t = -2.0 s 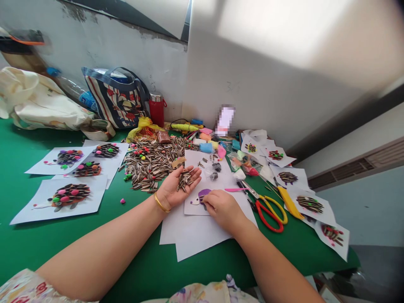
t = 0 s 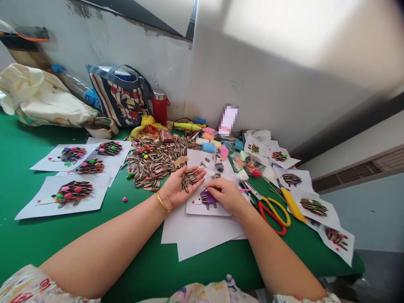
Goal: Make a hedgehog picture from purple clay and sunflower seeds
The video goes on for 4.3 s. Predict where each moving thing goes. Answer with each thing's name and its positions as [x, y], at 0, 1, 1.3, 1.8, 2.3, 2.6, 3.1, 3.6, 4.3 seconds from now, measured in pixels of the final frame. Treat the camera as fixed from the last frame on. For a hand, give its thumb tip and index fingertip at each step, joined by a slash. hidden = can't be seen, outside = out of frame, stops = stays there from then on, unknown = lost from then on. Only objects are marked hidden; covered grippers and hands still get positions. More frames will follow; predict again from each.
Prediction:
striped sunflower seed: hidden hidden hidden hidden hidden [197, 175] [208, 177] [205, 191] [205, 191]
right hand: [209, 188]/[204, 189] [208, 191]/[202, 193] [209, 192]/[202, 194] [209, 193]/[201, 195] [197, 181]/[192, 179] [205, 179]/[199, 178] [212, 178]/[208, 178] [209, 189]/[203, 190] [209, 189]/[204, 193]

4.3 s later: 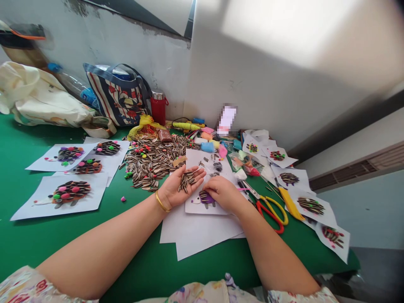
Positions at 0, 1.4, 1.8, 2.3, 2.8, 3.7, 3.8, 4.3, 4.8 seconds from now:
right hand: [207, 189]/[202, 192] [213, 199]/[208, 201] [214, 197]/[209, 198] [198, 188]/[196, 188] [216, 190]/[211, 190] [213, 197]/[206, 198] [212, 197]/[206, 198] [211, 191]/[209, 193] [203, 183]/[200, 184]

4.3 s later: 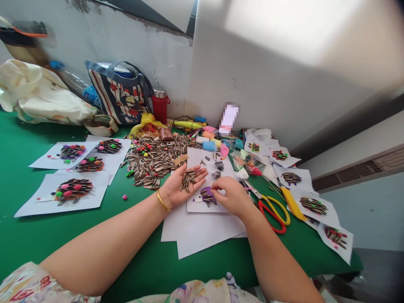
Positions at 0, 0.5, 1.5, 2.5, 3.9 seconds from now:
striped sunflower seed: hidden [201, 180] [208, 193] hidden hidden
right hand: [213, 190]/[211, 192] [205, 182]/[201, 183] [214, 193]/[208, 194] [196, 187]/[191, 183] [214, 190]/[208, 190]

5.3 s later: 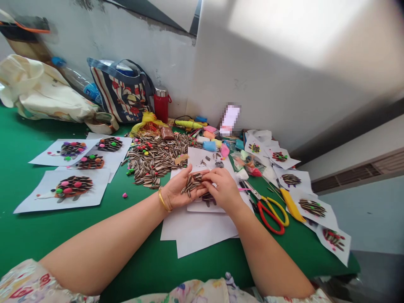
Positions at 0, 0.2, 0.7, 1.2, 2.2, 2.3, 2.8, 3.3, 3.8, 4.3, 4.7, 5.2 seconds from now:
striped sunflower seed: hidden hidden [203, 177] [209, 184] [206, 188] [206, 188] [205, 189] hidden hidden hidden hidden hidden
left hand: [193, 166]/[208, 171] [194, 167]/[209, 172] [194, 168]/[208, 170] [187, 165]/[199, 164] [187, 165]/[199, 165] [187, 165]/[199, 165] [187, 164]/[200, 165] [193, 166]/[204, 173] [186, 163]/[200, 164] stops
right hand: [207, 181]/[202, 180] [205, 181]/[201, 182] [208, 181]/[204, 181] [213, 185]/[210, 184] [209, 187]/[204, 189] [209, 187]/[203, 189] [209, 185]/[204, 186] [206, 180]/[198, 175] [216, 184]/[214, 184] [214, 187]/[209, 187] [213, 187]/[208, 188] [212, 183]/[208, 182]

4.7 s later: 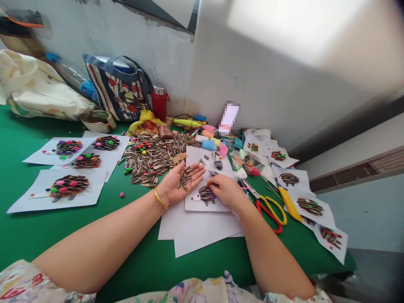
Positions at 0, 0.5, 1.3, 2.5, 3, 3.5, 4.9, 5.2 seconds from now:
striped sunflower seed: hidden hidden [211, 174] [211, 188] [210, 188] hidden hidden hidden
right hand: [212, 186]/[206, 187] [210, 183]/[206, 182] [216, 176]/[211, 176] [214, 187]/[210, 190] [214, 187]/[209, 190] [213, 183]/[208, 182] [217, 185]/[213, 186] [216, 186]/[212, 186]

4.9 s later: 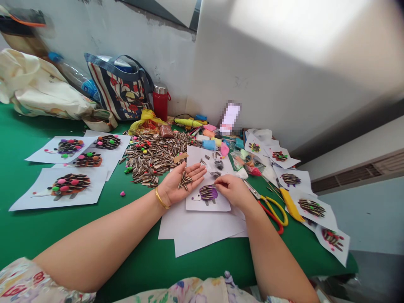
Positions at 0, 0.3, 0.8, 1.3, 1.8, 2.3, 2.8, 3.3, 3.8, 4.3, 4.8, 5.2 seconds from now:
striped sunflower seed: hidden hidden hidden hidden hidden hidden hidden hidden hidden hidden [215, 172] [215, 188]
left hand: [185, 163]/[199, 163] [185, 163]/[199, 163] [185, 163]/[199, 163] [186, 163]/[200, 164] [192, 166]/[208, 168] [184, 162]/[198, 162] [184, 162]/[198, 162] [184, 163]/[198, 163] [185, 162]/[198, 162] [192, 165]/[207, 167] [187, 164]/[201, 164] [182, 162]/[195, 161]
right hand: [217, 185]/[213, 186] [217, 186]/[213, 186] [216, 186]/[211, 187] [218, 183]/[213, 183] [198, 184]/[192, 181] [222, 185]/[218, 184] [221, 189]/[217, 190] [219, 189]/[214, 190] [219, 188]/[215, 188] [192, 188]/[189, 183] [220, 177]/[215, 173] [221, 188]/[217, 188]

